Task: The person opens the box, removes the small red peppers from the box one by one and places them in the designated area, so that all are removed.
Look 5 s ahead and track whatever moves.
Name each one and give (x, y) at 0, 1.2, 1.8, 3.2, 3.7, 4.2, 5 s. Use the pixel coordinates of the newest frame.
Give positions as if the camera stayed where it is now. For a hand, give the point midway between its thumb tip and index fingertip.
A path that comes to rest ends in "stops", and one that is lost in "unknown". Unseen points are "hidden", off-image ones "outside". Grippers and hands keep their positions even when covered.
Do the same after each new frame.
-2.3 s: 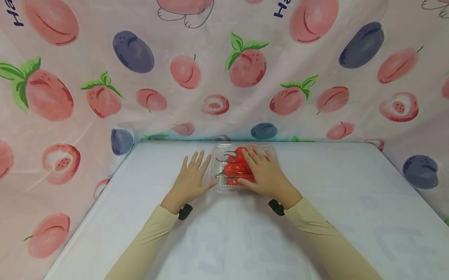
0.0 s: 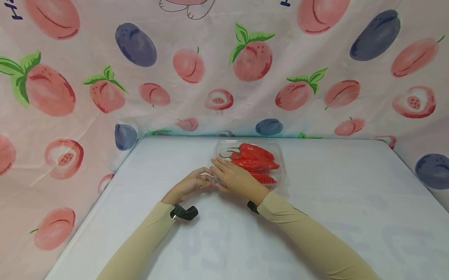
right hand: (215, 177) (214, 177) (215, 175) (213, 175) (225, 172) (239, 172) (256, 173)

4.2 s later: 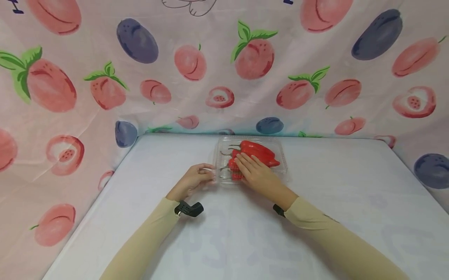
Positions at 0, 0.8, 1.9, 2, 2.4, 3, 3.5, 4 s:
clear plastic clamshell box: (250, 160) (243, 161) stops
right hand: (240, 171) (256, 171) (269, 172) (269, 172) (270, 172) (269, 173) (275, 171) (274, 169)

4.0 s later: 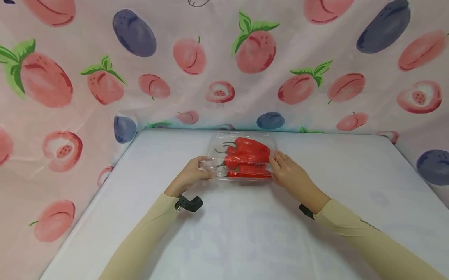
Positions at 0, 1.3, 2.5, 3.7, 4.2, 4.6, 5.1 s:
clear plastic clamshell box: (243, 157) (244, 160) (245, 164) (246, 174) (248, 180) stops
left hand: (214, 168) (211, 167) (212, 170) (210, 175) (210, 179) (210, 182) (210, 176)
right hand: (275, 166) (281, 148) (282, 120) (280, 122) (282, 130) (282, 138) (282, 142)

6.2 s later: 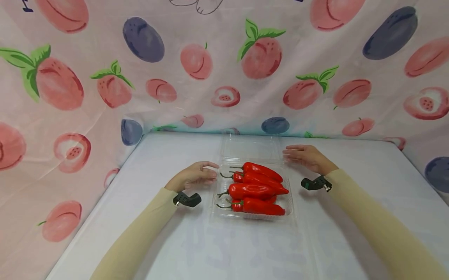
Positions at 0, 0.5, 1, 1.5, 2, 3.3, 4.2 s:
right hand: (288, 150) (295, 150) (288, 158) (273, 170) (260, 178) (267, 186) (255, 189)

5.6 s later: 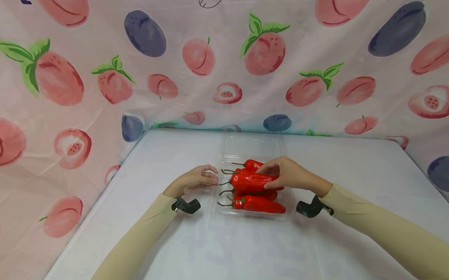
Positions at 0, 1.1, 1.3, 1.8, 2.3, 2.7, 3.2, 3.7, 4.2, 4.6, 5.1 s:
red pepper: (255, 182) (285, 150) (294, 148) (311, 145) (315, 147) (314, 148) (312, 152) (310, 155) (309, 155) (306, 155) (304, 156)
right hand: (262, 180) (293, 152) (302, 150) (318, 146) (322, 147) (320, 149) (318, 153) (316, 154) (314, 155) (312, 156) (310, 156)

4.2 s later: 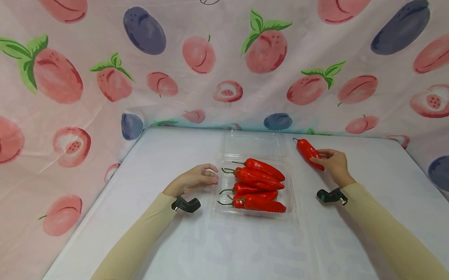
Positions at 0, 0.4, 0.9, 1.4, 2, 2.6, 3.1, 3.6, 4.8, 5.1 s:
right hand: (314, 154) (312, 155) (310, 155) (310, 155) (309, 157) (311, 156) (317, 151) (317, 153) (282, 165) (275, 168)

